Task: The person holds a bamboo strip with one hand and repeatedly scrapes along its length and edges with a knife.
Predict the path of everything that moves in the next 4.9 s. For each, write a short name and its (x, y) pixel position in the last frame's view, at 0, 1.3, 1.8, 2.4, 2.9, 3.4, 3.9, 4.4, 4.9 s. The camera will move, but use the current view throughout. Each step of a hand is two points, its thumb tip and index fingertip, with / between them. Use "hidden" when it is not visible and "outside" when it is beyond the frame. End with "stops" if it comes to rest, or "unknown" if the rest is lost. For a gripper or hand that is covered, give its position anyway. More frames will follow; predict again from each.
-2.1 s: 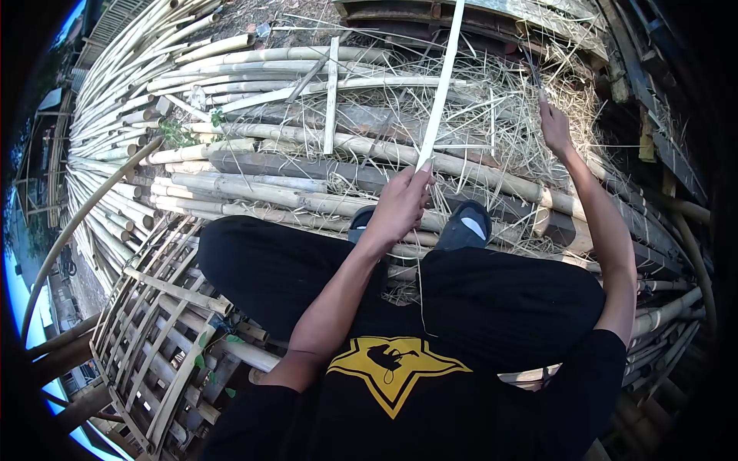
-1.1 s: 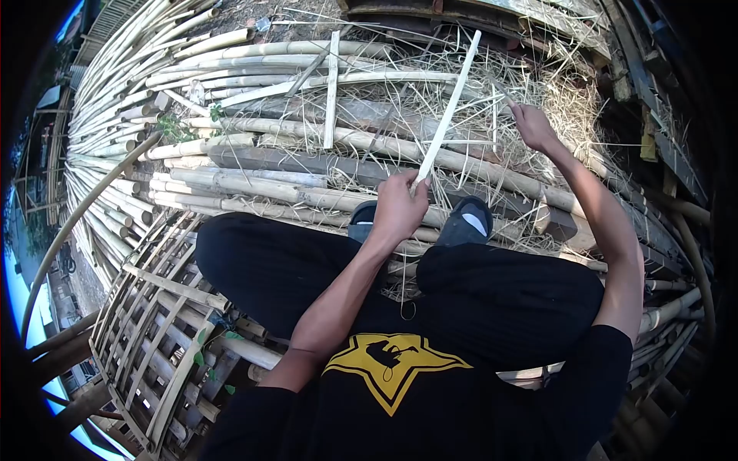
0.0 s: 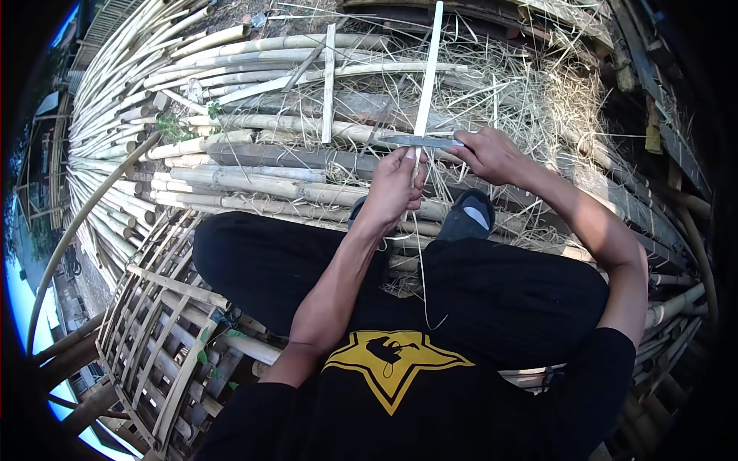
long pale bamboo strip: (426, 101) (432, 98) (443, 92) (438, 98) (434, 95) (423, 90) (435, 93) (419, 90) (414, 92)
black-handled knife: (436, 143) (460, 105) (443, 121) (438, 140) (519, 65) (427, 151) (528, 46) (421, 157) (422, 157)
left hand: (415, 150)/(426, 162) (423, 156)/(422, 159) (430, 160)/(426, 165) (428, 167)/(425, 162) (426, 150)/(439, 153) (411, 150)/(423, 156) (422, 154)/(436, 162) (433, 172)/(431, 168) (430, 167)/(425, 159)
right hand: (448, 151)/(462, 155) (472, 110)/(488, 121) (462, 131)/(479, 144) (451, 150)/(469, 157) (524, 78)/(535, 104) (442, 156)/(459, 160) (531, 56)/(541, 89) (444, 165)/(460, 174) (441, 164)/(462, 171)

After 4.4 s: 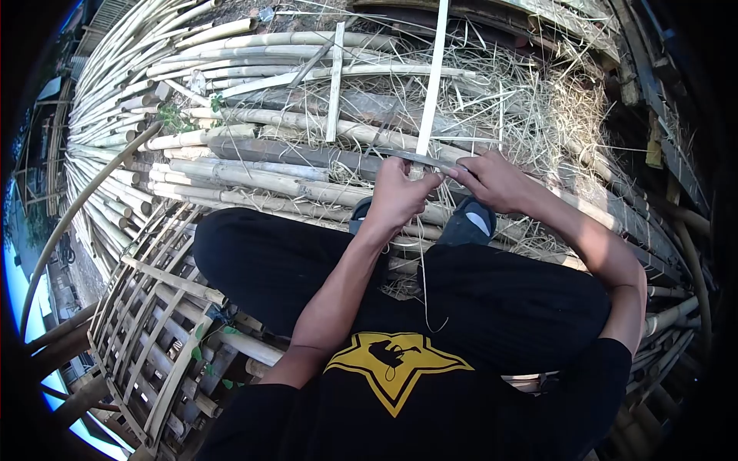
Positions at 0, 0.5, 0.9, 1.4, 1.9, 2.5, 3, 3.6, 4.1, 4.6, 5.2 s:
long pale bamboo strip: (432, 95) (427, 96) (421, 92) (427, 88) (435, 86) (450, 86) (435, 88) (441, 81) (444, 92) stops
black-handled knife: (429, 161) (430, 162) (451, 110) (439, 135) (443, 131) (452, 121) (438, 141) (439, 131) (483, 79) (439, 140) (555, 46)
left hand: (442, 177)/(439, 173) (439, 172)/(434, 164) (438, 170)/(437, 161) (428, 149)/(436, 153) (430, 151)/(435, 156) (438, 158)/(441, 161) (428, 150)/(432, 158) (432, 149)/(433, 155) (424, 160)/(420, 164) (439, 159)/(439, 166) (432, 164)/(436, 166)
right hand: (452, 171)/(466, 181) (449, 169)/(468, 177) (466, 121)/(483, 135) (460, 143)/(474, 152) (460, 137)/(481, 142) (466, 131)/(486, 147) (451, 148)/(473, 155) (456, 140)/(473, 148) (496, 91)/(511, 110) (457, 145)/(473, 159) (559, 59)/(566, 84)

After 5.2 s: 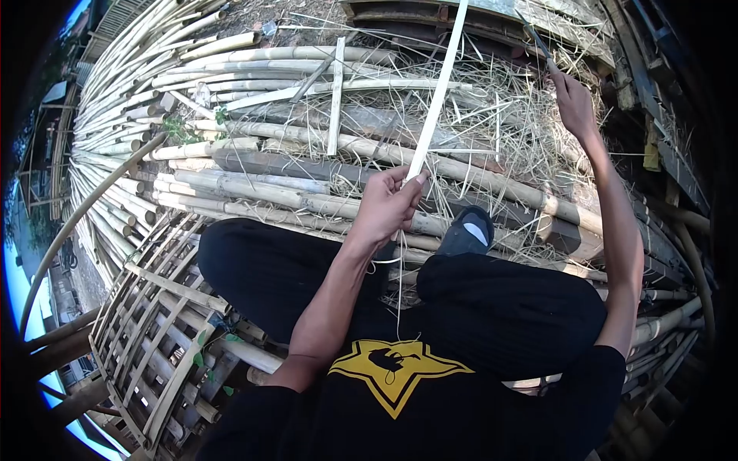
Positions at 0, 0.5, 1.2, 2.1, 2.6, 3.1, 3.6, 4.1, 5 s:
long pale bamboo strip: (436, 106) (439, 108) (440, 107) (448, 107) (460, 110) (440, 106) (443, 106) (446, 103) (448, 99)
black-handled knife: (547, 55) (431, 164) (436, 156) (445, 144) (562, 64) (437, 159) (427, 168) (557, 61) (447, 131)
left hand: (427, 176)/(431, 178) (430, 173)/(428, 186) (432, 174)/(434, 178) (438, 173)/(437, 181) (439, 183)/(439, 193) (433, 172)/(430, 176) (425, 179)/(426, 176) (436, 175)/(439, 171) (428, 167)/(432, 175)
right hand: (551, 68)/(559, 93) (446, 173)/(465, 180) (449, 163)/(466, 172) (458, 153)/(475, 165) (562, 67)/(567, 98) (457, 168)/(470, 169) (442, 172)/(456, 173) (559, 66)/(551, 90) (459, 146)/(474, 155)

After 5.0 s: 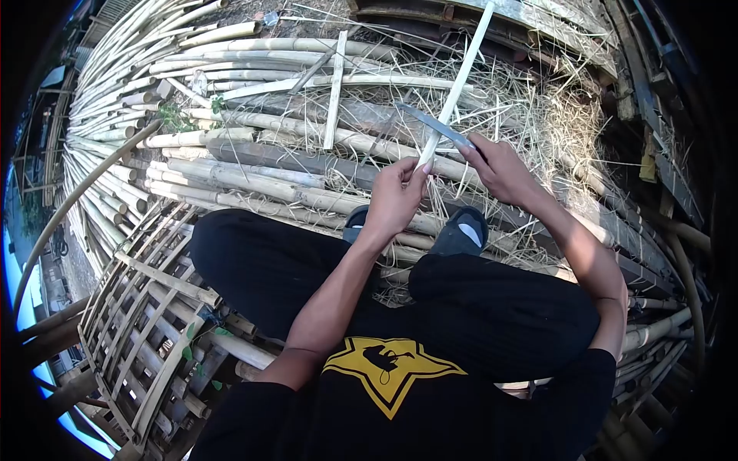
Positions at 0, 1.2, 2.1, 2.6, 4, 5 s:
long pale bamboo strip: (452, 99) (418, 100) (443, 102) (439, 101) (443, 108) (431, 102)
black-handled knife: (449, 131) (569, 61) (444, 130) (429, 163) (496, 68) (449, 133)
left hand: (427, 166)/(431, 175) (408, 160)/(413, 166) (436, 172)/(426, 184) (425, 185)/(415, 185) (430, 181)/(432, 187) (427, 173)/(426, 169)
right hand: (460, 147)/(474, 157) (569, 71)/(569, 91) (459, 148)/(470, 160) (447, 174)/(460, 180) (509, 86)/(513, 105) (464, 143)/(481, 148)

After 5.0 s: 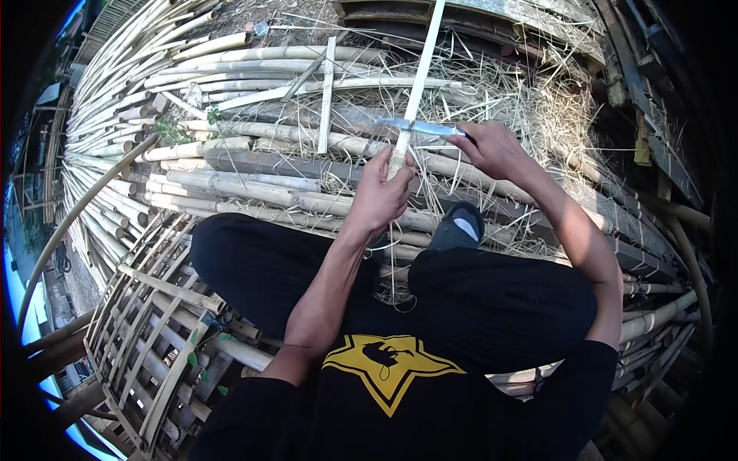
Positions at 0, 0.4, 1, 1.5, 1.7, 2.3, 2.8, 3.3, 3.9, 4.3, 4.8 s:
long pale bamboo strip: (414, 99) (449, 100) (421, 105) (437, 116) (440, 119) (416, 97) (408, 91) (455, 113) (422, 100) stops
black-handled knife: (436, 129) (533, 71) (438, 57) (443, 110) (460, 101) (418, 163) (534, 46) (467, 107) (414, 158) (424, 140) (438, 110)
left hand: (415, 168)/(414, 164) (436, 184)/(434, 183) (415, 148)/(423, 163) (425, 167)/(433, 155) (432, 167)/(435, 171) (422, 178)/(414, 178) (421, 178)/(417, 173) (442, 176)/(442, 182) (426, 171)/(418, 170) (419, 151)/(412, 147) (420, 156)/(417, 164)
right hand: (451, 138)/(468, 142) (517, 68)/(511, 88) (429, 81)/(439, 105) (439, 123)/(441, 140) (440, 113)/(453, 126) (437, 170)/(451, 176) (537, 61)/(539, 89) (445, 115)/(457, 133) (433, 164)/(445, 172) (442, 144)/(458, 144) (457, 121)/(469, 129)

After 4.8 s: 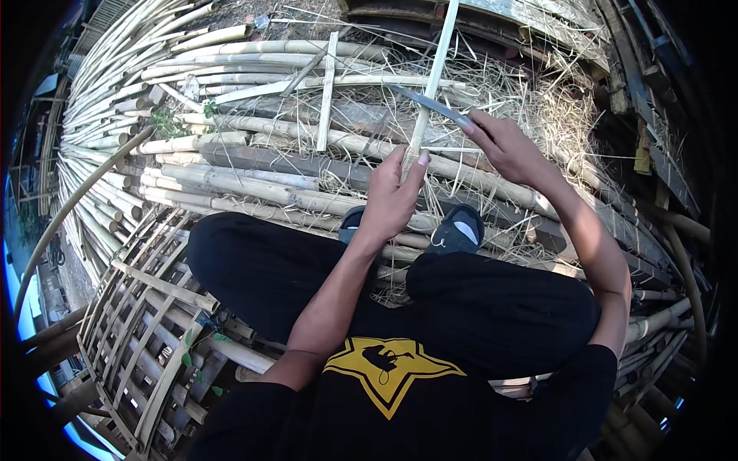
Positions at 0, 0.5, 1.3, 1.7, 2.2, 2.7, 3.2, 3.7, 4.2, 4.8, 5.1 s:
long pale bamboo strip: (429, 99) (430, 97) (422, 90) (410, 88) (415, 89) (485, 105) (438, 88) (437, 97) (480, 118) (424, 121) (429, 113)
black-handled knife: (446, 113) (426, 140) (475, 56) (409, 150) (608, 24) (523, 60) (432, 133) (496, 67) (527, 65) (447, 120) (441, 134)
left hand: (426, 160)/(422, 167) (419, 158)/(415, 149) (401, 142)/(414, 148) (388, 144)/(399, 153) (389, 146)/(399, 153) (438, 171)/(437, 178) (413, 156)/(416, 174) (413, 167)/(413, 179) (435, 174)/(433, 186) (425, 148)/(434, 147) (422, 149)/(427, 142)
right hand: (466, 126)/(476, 134) (446, 147)/(462, 148) (495, 77)/(503, 99) (430, 159)/(447, 167) (604, 34)/(590, 55) (494, 74)/(494, 90) (453, 141)/(466, 150) (505, 83)/(516, 108) (501, 77)/(497, 92) (460, 135)/(474, 143) (462, 142)/(475, 148)

